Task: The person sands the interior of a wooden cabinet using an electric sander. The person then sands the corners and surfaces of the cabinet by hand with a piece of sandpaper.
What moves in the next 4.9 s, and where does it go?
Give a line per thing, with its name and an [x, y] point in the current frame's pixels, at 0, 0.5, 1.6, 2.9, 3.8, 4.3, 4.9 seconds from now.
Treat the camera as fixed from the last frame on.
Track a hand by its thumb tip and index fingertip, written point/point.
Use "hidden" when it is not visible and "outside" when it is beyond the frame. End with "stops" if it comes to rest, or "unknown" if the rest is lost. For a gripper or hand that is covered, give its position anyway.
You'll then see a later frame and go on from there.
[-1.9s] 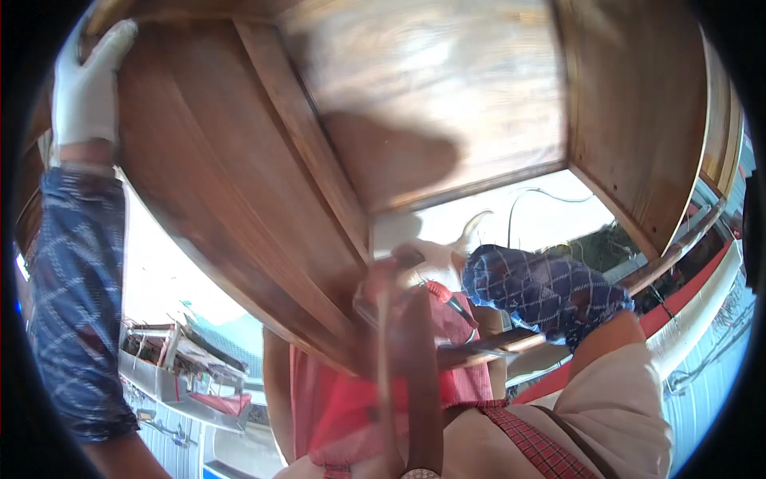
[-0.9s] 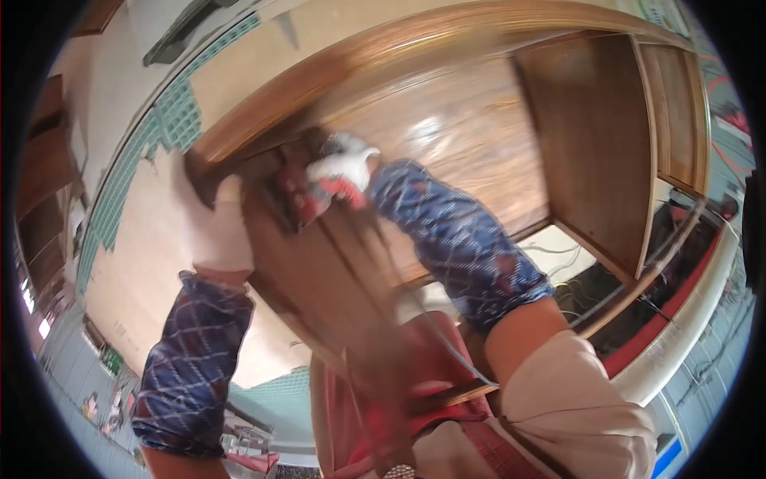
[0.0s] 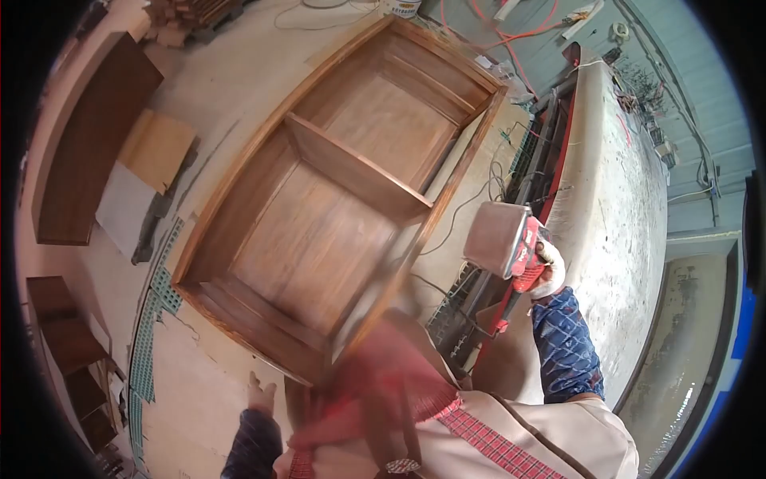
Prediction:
red electric sander: [512, 245] [567, 241] [500, 123] [455, 121] [341, 152] [359, 161] [334, 141]
left hand: [270, 387]/[249, 373] [305, 406]/[286, 395] [405, 334]/[388, 330] [349, 195]/[331, 205] [285, 125]/[278, 140] stops
right hand: [539, 243]/[526, 219] [586, 252]/[576, 241] [522, 117]/[506, 118] [470, 111]/[455, 109] [348, 145]/[342, 142] [366, 157]/[355, 153] [344, 137]/[334, 134]

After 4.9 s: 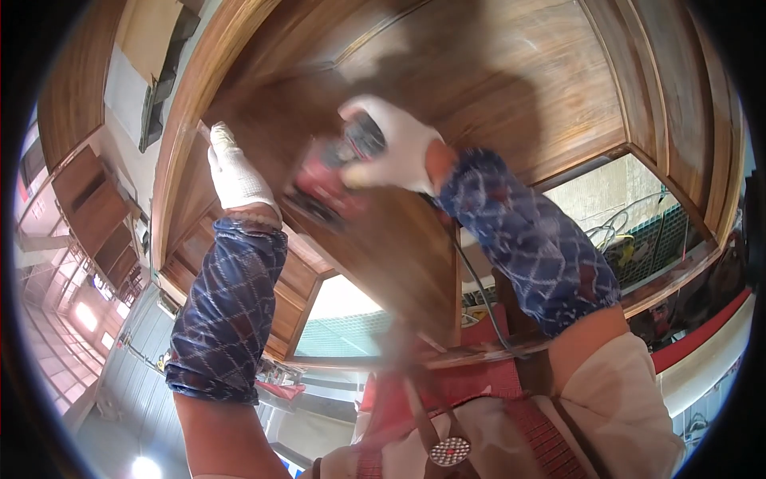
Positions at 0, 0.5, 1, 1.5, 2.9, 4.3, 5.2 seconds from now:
red electric sander: [333, 175] [389, 205] [332, 91] [398, 144] [403, 195] [399, 177] [305, 102]
left hand: [218, 128]/[229, 125] [214, 110]/[220, 112] [206, 119]/[217, 112] [184, 133]/[203, 125] [189, 114]/[180, 108] [202, 117]/[215, 116] [199, 135]/[215, 126]
right hand: [353, 181]/[355, 121] [404, 200]/[409, 154] [341, 79]/[345, 60] [411, 136]/[412, 110] [422, 188]/[424, 154] [410, 177]/[414, 145] [311, 84]/[321, 72]

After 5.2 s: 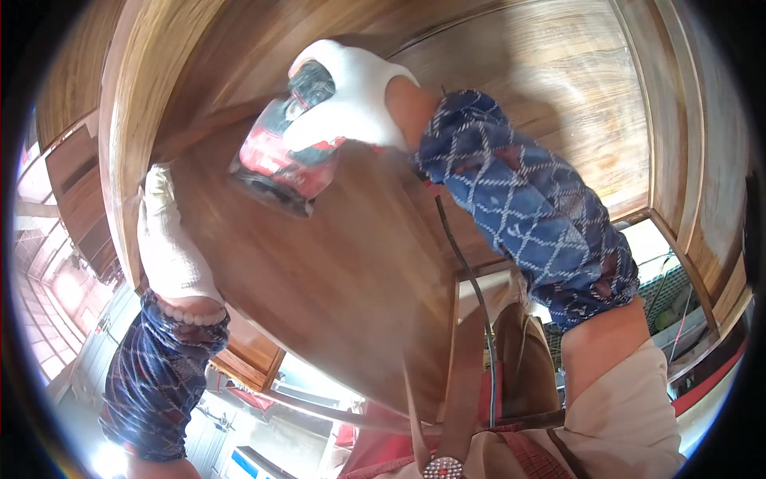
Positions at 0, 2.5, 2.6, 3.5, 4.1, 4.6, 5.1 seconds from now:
red electric sander: [287, 150] [442, 372] [438, 372] [403, 321] [432, 299] [436, 281] [387, 166]
left hand: [152, 187]/[176, 168] [162, 139]/[176, 129] [163, 139]/[178, 128] [154, 140]/[160, 143] [159, 133]/[154, 131] [159, 147]/[167, 145] [152, 168]/[181, 152]
right hand: [296, 126]/[314, 105] [461, 353]/[470, 338] [458, 362]/[469, 347] [427, 302]/[446, 268] [450, 294]/[448, 272] [448, 272]/[451, 254] [405, 162]/[398, 148]

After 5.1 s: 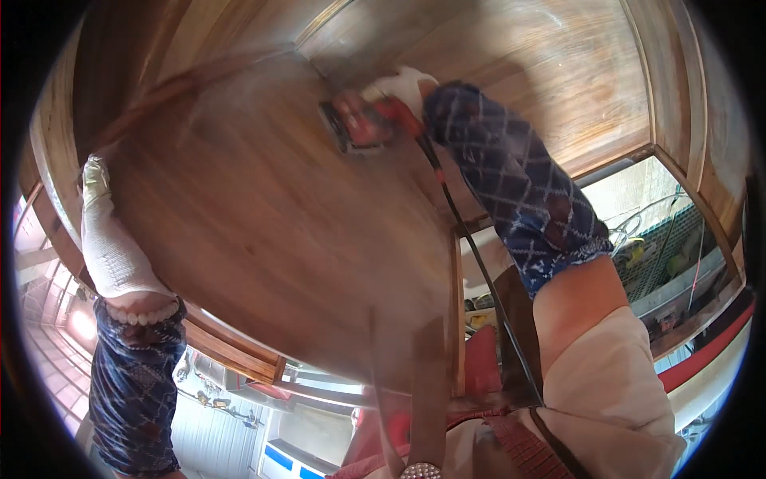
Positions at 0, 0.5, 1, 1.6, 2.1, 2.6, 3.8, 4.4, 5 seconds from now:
red electric sander: [361, 121] [432, 201] [297, 86] [375, 276] [227, 101] [312, 305] hidden [49, 262] hidden
left hand: [96, 166]/[127, 144] [102, 166]/[125, 145] [110, 150]/[127, 137] [109, 154]/[133, 137] [105, 158]/[132, 139] [96, 141]/[126, 123] outside unknown
right hand: [381, 113]/[371, 100] [442, 188]/[435, 172] [314, 79]/[318, 69] [389, 253]/[413, 190] [213, 66]/[247, 46] [332, 301]/[352, 208] unknown

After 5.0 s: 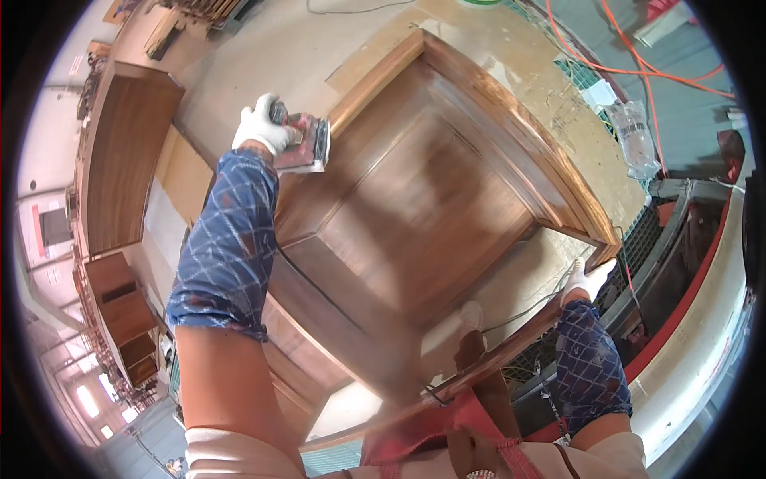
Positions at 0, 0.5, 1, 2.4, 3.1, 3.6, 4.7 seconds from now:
red electric sander: [302, 139] [418, 52] [558, 155] [300, 467] [208, 317] [202, 371] [264, 444]
left hand: [294, 137]/[273, 100] [416, 47]/[406, 6] [563, 155]/[566, 116] [305, 471]/[284, 458] [217, 326]/[200, 305] [202, 375]/[182, 361] [267, 449]/[245, 441]
right hand: [580, 258]/[612, 260] [571, 266]/[607, 266] [564, 256]/[601, 258] [393, 366]/[409, 332] [332, 329]/[343, 309] [356, 314]/[372, 295] [360, 295]/[376, 273]

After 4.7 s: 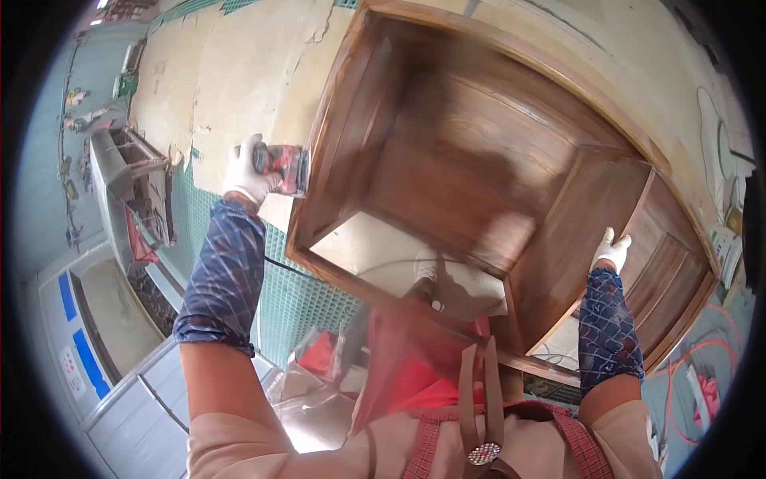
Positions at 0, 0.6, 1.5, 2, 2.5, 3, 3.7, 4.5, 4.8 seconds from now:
red electric sander: [281, 168] [337, 258] [381, 247] [257, 207] [484, 302] [613, 421] [608, 456] [599, 473] outside
left hand: [273, 178]/[258, 136] [334, 273]/[333, 246] [388, 266]/[399, 259] [259, 212]/[243, 188] [461, 317]/[474, 276] [601, 425]/[637, 404] [611, 418]/[649, 392] [584, 298]/[598, 278] [608, 332]/[621, 314]
right hand: [612, 230]/[627, 238] [589, 238]/[608, 227] [551, 344]/[561, 332] [506, 350]/[518, 337] [470, 359]/[482, 327] [556, 412]/[565, 377] [597, 460]/[601, 450] [599, 469]/[601, 465] outside/[574, 478]

